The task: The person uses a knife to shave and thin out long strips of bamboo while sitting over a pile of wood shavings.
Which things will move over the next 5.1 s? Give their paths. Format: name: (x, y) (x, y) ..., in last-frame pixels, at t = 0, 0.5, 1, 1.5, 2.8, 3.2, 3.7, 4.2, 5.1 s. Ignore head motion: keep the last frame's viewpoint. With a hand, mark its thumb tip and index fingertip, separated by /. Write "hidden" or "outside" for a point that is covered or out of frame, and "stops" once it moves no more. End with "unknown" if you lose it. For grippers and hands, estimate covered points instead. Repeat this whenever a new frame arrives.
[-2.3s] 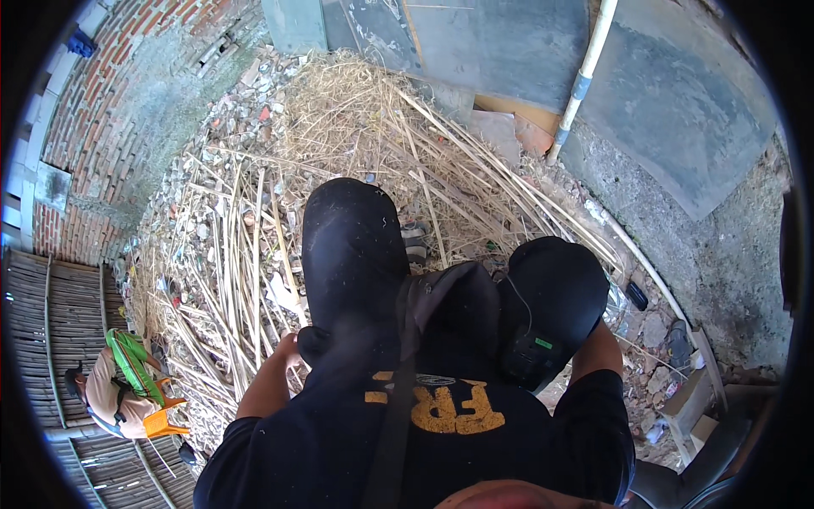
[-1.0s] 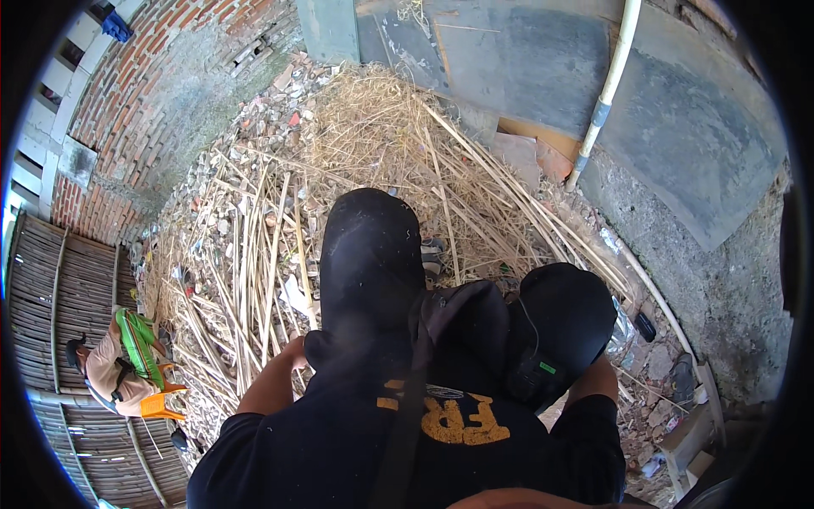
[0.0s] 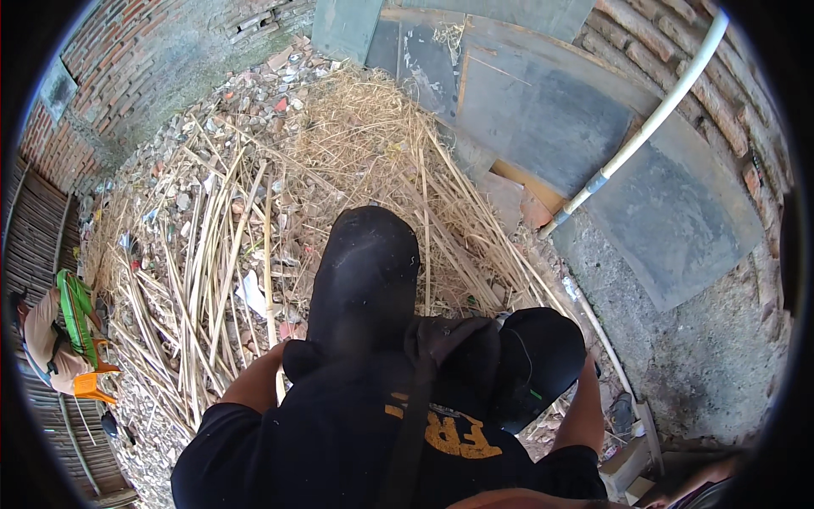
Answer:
long knife with wooden handle: hidden (607, 293) (664, 282) (697, 283) (639, 249) (641, 259) (618, 238) (614, 248) (624, 228)
long bamboo strip: hidden (579, 308) (578, 245) (572, 184) (430, 201) (403, 187) (445, 102) (413, 97) (219, 92)
thin bamboo strip: hidden hidden (568, 248) (561, 194) (462, 215) (437, 242) stops
left hand: (318, 355)/(312, 354) (303, 308)/(301, 312) (320, 213)/(320, 214) (398, 194)/(393, 171) (334, 186)/(349, 156) (322, 196)/(324, 165) (335, 194)/(331, 193) (340, 187)/(342, 192) (211, 170)/(208, 179)

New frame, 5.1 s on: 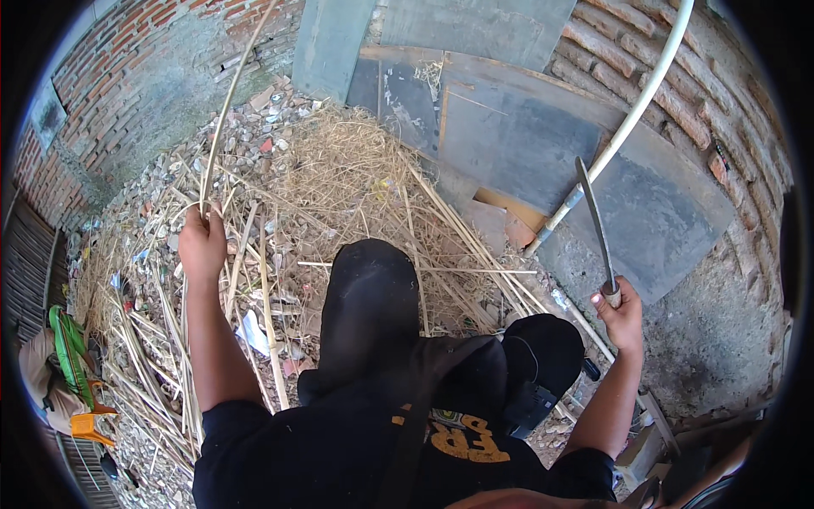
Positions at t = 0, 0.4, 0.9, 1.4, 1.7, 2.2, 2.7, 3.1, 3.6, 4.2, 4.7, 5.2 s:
long knife with wooden handle: (600, 232) (572, 227) (557, 236) (476, 200) (456, 209) (487, 202) (466, 209) (446, 226) (417, 253) (438, 227) (434, 234) (436, 239)
long bamboo strip: (219, 134) (223, 248) (203, 275) (396, 196) (408, 201) (101, 194) (370, 169) (405, 233) (408, 237) (424, 255) stops
left hand: (214, 211)/(209, 220) (214, 274)/(207, 279) (215, 270)/(207, 283) (321, 299)/(320, 304) (313, 292)/(310, 295) (153, 251)/(169, 250) (298, 280)/(298, 294) (334, 308)/(325, 318) (318, 329)/(313, 336) (328, 328)/(318, 333) (339, 315)/(320, 324) (339, 316)/(321, 324)
right hand: (591, 296)/(603, 297) (574, 294)/(588, 288) (564, 300)/(579, 292) (524, 255)/(535, 244) (499, 252)/(506, 238) (518, 249)/(525, 238) (505, 252)/(515, 242) (500, 265)/(502, 248) (481, 276)/(482, 258) (498, 260)/(498, 247) (497, 263)/(496, 248) (492, 267)/(495, 251)

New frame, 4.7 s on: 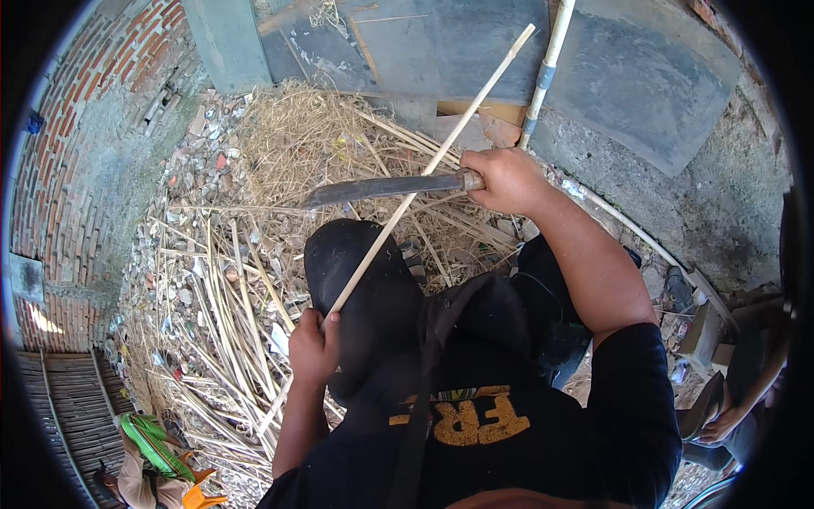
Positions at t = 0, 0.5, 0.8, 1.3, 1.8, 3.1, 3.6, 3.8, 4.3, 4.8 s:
long bamboo strip: (397, 214) (398, 214) (399, 213) (384, 223) (389, 229) (385, 217) stops
right hand: (479, 188)/(472, 173) (476, 195)/(472, 176) (468, 199)/(476, 180) (469, 191)/(465, 175) (475, 200)/(469, 184) (475, 186)/(472, 174) (469, 183)/(468, 173) (467, 199)/(463, 186) (472, 192)/(468, 180) (470, 192)/(466, 178)

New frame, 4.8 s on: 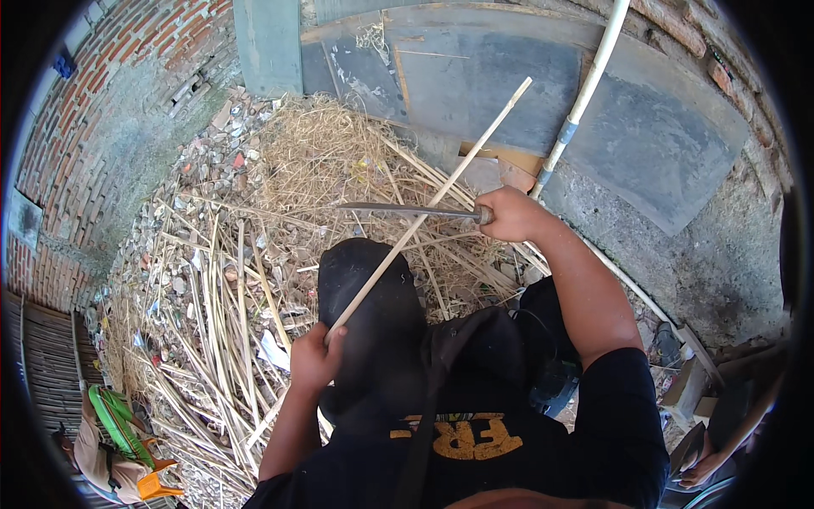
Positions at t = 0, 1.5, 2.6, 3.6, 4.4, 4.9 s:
long knife with wooden handle: (413, 209) (404, 236) (397, 233) (422, 191) (434, 171) (431, 168)
long bamboo strip: (399, 246) (392, 250) (396, 247) (400, 231) stops
right hand: (483, 231)/(481, 217) (483, 237)/(474, 222) (473, 237)/(473, 225) (484, 219)/(484, 209) (489, 204)/(498, 192) (488, 204)/(493, 191)

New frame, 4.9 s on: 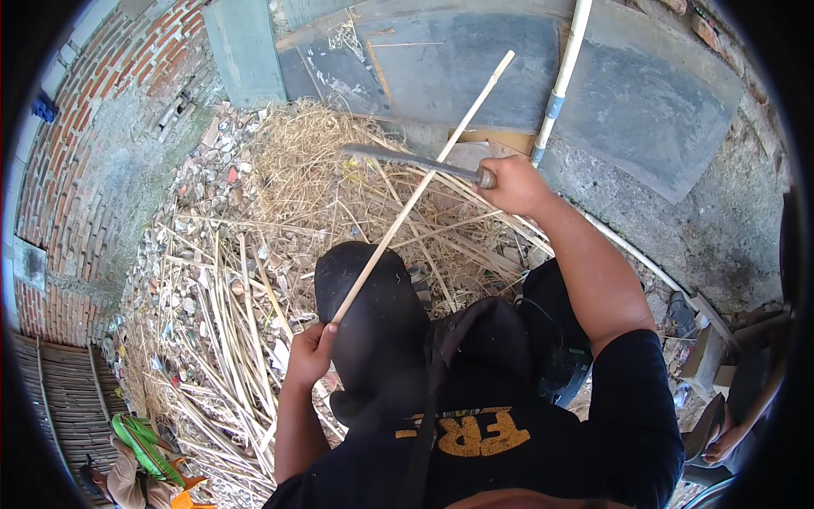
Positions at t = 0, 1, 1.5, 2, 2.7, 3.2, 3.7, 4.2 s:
long knife with wooden handle: (417, 160) (409, 180) (408, 179) (409, 180) (407, 179) (420, 170) (432, 145) (437, 147)

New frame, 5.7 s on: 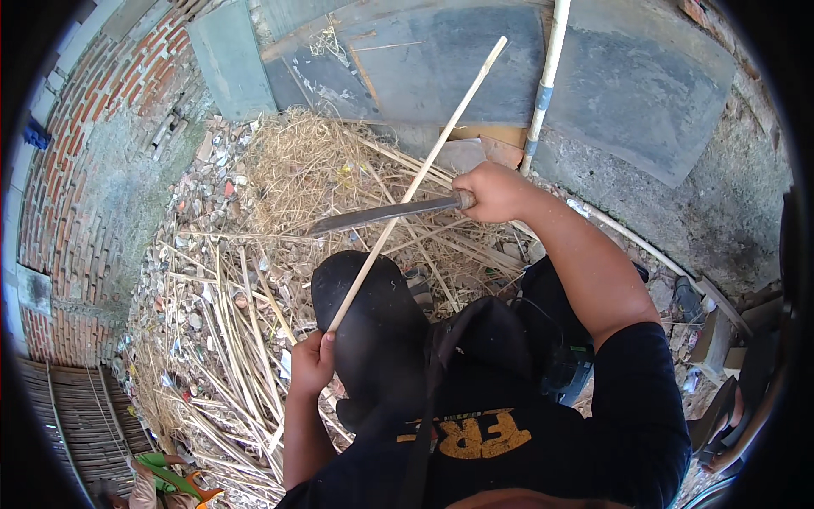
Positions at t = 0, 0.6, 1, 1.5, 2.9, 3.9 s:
long knife with wooden handle: (392, 211) (392, 220) (410, 157) (394, 203) (395, 195) (429, 139)
right hand: (462, 212)/(467, 198) (464, 212)/(468, 199) (470, 192)/(476, 181) (468, 209)/(467, 195) (461, 206)/(472, 193) (479, 175)/(486, 165)

